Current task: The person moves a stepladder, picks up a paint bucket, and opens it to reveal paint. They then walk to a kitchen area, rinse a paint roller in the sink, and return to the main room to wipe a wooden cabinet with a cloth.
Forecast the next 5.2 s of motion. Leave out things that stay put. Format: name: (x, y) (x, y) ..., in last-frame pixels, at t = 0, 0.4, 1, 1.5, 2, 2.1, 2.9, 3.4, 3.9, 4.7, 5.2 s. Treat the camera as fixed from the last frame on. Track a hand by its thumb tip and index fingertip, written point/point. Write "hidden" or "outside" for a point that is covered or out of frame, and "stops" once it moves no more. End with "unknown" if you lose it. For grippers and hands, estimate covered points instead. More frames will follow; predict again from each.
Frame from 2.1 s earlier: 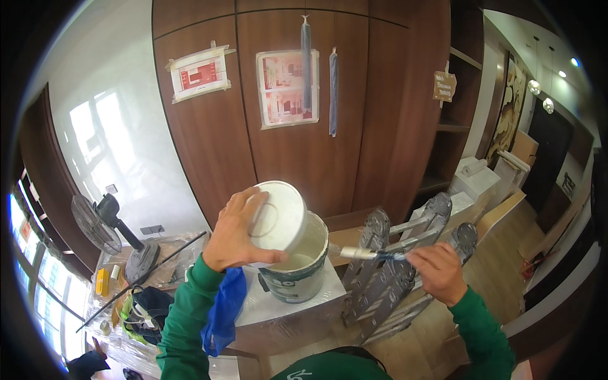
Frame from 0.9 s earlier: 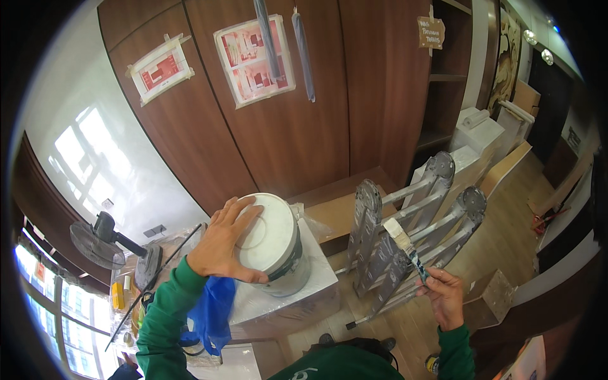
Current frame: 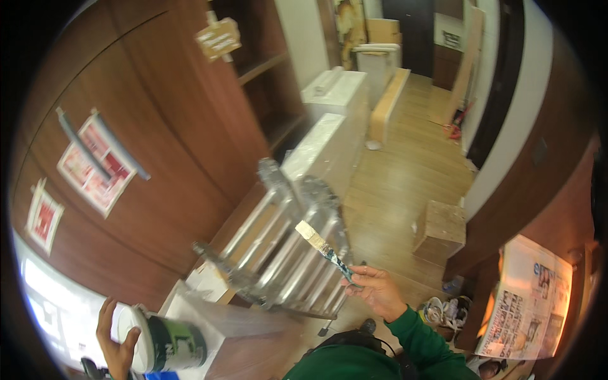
small paintbrush: (325, 250) (445, 232) (463, 188) (463, 142) (461, 120) (459, 113) (451, 84) (448, 71) (452, 65) (474, 66) (482, 70)
left hand: (137, 335)/(112, 304) (366, 285)/(364, 278) (410, 185)/(409, 188) (410, 137)/(410, 140) (363, 157)/(359, 157) (361, 157)/(357, 160) (377, 94)/(376, 96) (398, 91)/(398, 92) (408, 77)/(407, 79) (435, 73)/(434, 75) (454, 69)/(453, 70)
right hand: (356, 276)/(347, 268) (442, 256)/(438, 248) (455, 191)/(452, 192) (452, 144)/(451, 145) (450, 120)/(451, 121) (448, 112)/(449, 112) (447, 83)/(447, 85) (445, 70)/(444, 72) (448, 63)/(448, 66) (470, 65)/(470, 67) (478, 69)/(479, 71)

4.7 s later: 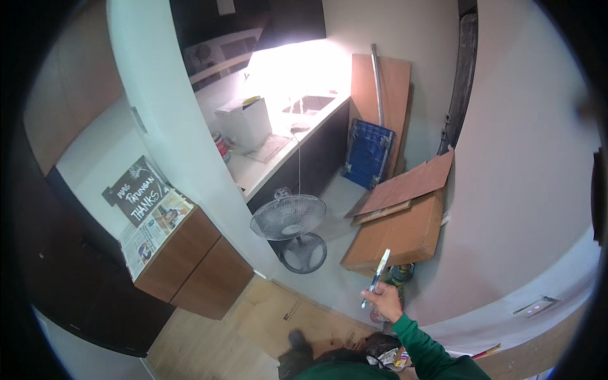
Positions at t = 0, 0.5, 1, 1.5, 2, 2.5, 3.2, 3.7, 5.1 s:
small paintbrush: (376, 276) (395, 249) (428, 225) (442, 219) (421, 167) (387, 120) (375, 103) (383, 100) (359, 86)
small striped paint roller: hidden hidden hidden hidden (324, 92) (324, 92) (324, 92) (324, 92) (356, 80)
left hand: (275, 377)/outside (243, 282)/(244, 286) (327, 231)/(326, 234) (335, 199)/(332, 204) (326, 174)/(325, 178) (316, 145)/(316, 149) (327, 104)/(327, 106) (331, 95)/(330, 97) (357, 88)/(354, 88)
right hand: (364, 293)/(369, 294) (381, 258)/(384, 261) (415, 232)/(417, 235) (431, 226)/(433, 228) (413, 171)/(417, 174) (381, 126)/(383, 127) (371, 108)/(374, 110) (377, 103)/(380, 105) (355, 87)/(354, 89)

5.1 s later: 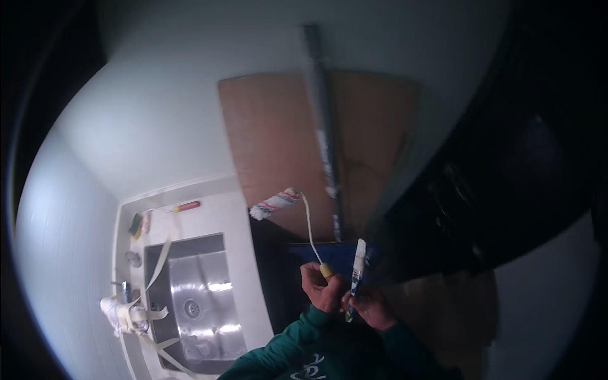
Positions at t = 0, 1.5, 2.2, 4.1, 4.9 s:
small paintbrush: (355, 278) (450, 359) outside outside hidden
small striped paint roller: (309, 231) (459, 320) outside outside outside
thin reddish plywood sheet: (442, 309) (442, 309) (429, 300) (390, 312) (360, 318)
left hand: (336, 273)/(321, 268) (454, 276)/(453, 278) (480, 324)/(483, 317) (453, 347)/(468, 338) (418, 348)/(428, 349)
right hand: (352, 300)/(345, 300) (438, 365)/(434, 360) outside outside outside

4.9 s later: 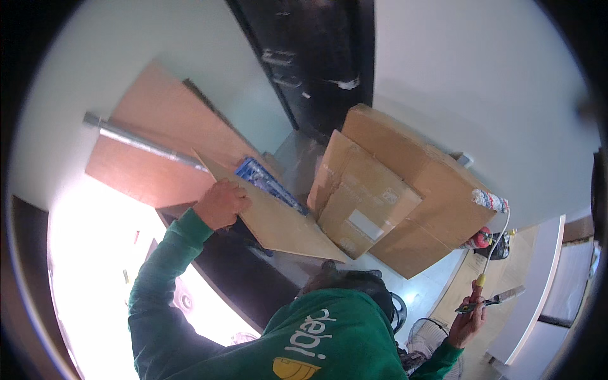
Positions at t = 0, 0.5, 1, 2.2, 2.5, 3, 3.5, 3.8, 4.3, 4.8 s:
small paintbrush: (494, 299) (491, 307) (492, 306) (491, 298) (493, 298) (499, 328) outside outside outside (548, 341)
small striped paint roller: (495, 242) (488, 243) (494, 245) (497, 244) (494, 250) (517, 288) (504, 360) outside outside (553, 319)
thin reddish plywood sheet: (274, 218) (268, 249) (282, 232) (322, 188) (339, 186) (354, 178) (351, 162) (354, 152) (362, 144) (351, 152)
left hand: (232, 210)/(241, 207) (203, 260)/(195, 260) (277, 252)/(287, 249) (332, 185)/(339, 183) (361, 170)/(369, 167) (387, 140)/(393, 129) (397, 132)/(397, 126) (401, 134)/(400, 126) (428, 149)/(421, 138) (455, 210)/(447, 200)
right hand: (481, 304)/(477, 297) (474, 315)/(471, 308) (477, 312)/(474, 303) (479, 301)/(475, 294) (478, 301)/(476, 291) (490, 324)/(487, 319) outside/(474, 378) outside outside (546, 337)/(543, 336)

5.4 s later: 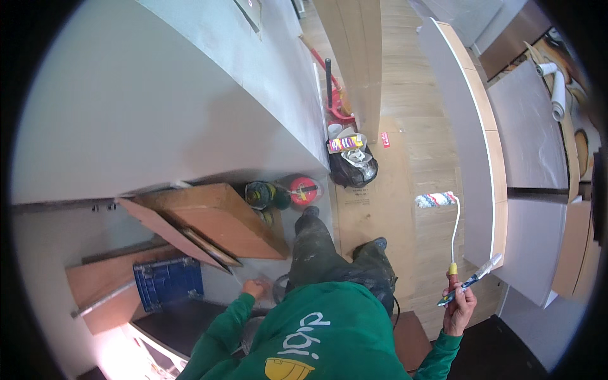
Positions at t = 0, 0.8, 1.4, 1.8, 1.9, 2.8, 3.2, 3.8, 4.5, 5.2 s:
small paintbrush: (473, 278) (437, 264) (429, 273) (435, 275) (435, 275) (422, 261) (336, 231) (205, 230) (196, 262) (193, 259)
small striped paint roller: (454, 235) (405, 232) (403, 246) (410, 246) (410, 247) (379, 239) (300, 232) (199, 236) (184, 248) (189, 267)
large flat cardboard box: (217, 218) (217, 223) (210, 238) (207, 246) (205, 247) (195, 246) (198, 246) (203, 256) (206, 273) (189, 284)
left hand: (268, 284)/(265, 289) (215, 223)/(208, 219) (228, 217)/(219, 209) (234, 234)/(226, 227) (232, 235)/(224, 228) (216, 243)/(208, 236) (222, 256)/(214, 251) (243, 284)/(236, 277) (252, 304)/(245, 296) (164, 287)/(157, 289)
right hand: (458, 289)/(455, 285) (422, 278)/(419, 279) (414, 286)/(413, 284) (421, 286)/(420, 285) (421, 287)/(420, 285) (411, 284)/(413, 282) (343, 254)/(346, 249) (215, 247)/(221, 241) (200, 273)/(201, 266) (200, 288)/(201, 278)

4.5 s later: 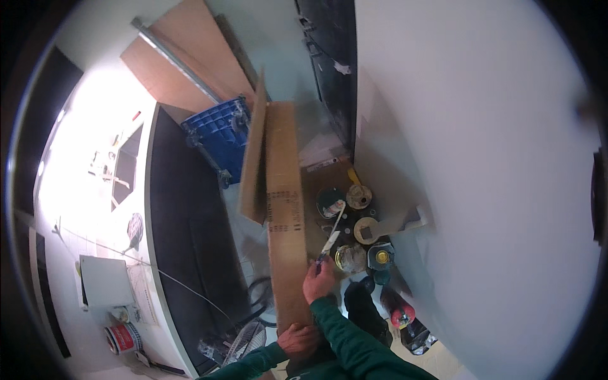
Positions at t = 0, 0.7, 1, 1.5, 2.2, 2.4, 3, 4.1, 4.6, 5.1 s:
small paintbrush: (325, 252) (326, 244) (326, 240) (373, 219) (348, 223) (333, 219) (329, 212) (331, 193) (336, 203) (382, 269)
small striped paint roller: (335, 226) (310, 234) (333, 210) (344, 188) (315, 135) (300, 126) (278, 120) (284, 121) (296, 125) (285, 177)
large flat cardboard box: (288, 223) (267, 207) (271, 203) (267, 201) stops
dark green paint can: (331, 202) (331, 202) (331, 202) (331, 202) (331, 202) (331, 202) (331, 202) (329, 202) (325, 208) (374, 273)
left hand: (312, 347)/(318, 339) (276, 220)/(268, 213) (290, 227)/(282, 216) (347, 209)/(353, 213) (306, 152)/(305, 164) (294, 144)/(294, 155) (275, 147)/(270, 153) (276, 142)/(276, 149) (290, 145)/(290, 154) (290, 210)/(282, 214)
right hand: (313, 262)/(322, 258) (294, 268)/(304, 260) (319, 246)/(321, 243) (353, 230)/(350, 227) (342, 235)/(342, 237) (329, 229)/(331, 233) (321, 221)/(320, 218) (324, 197)/(325, 199) (326, 210)/(324, 211) (375, 276)/(374, 275)

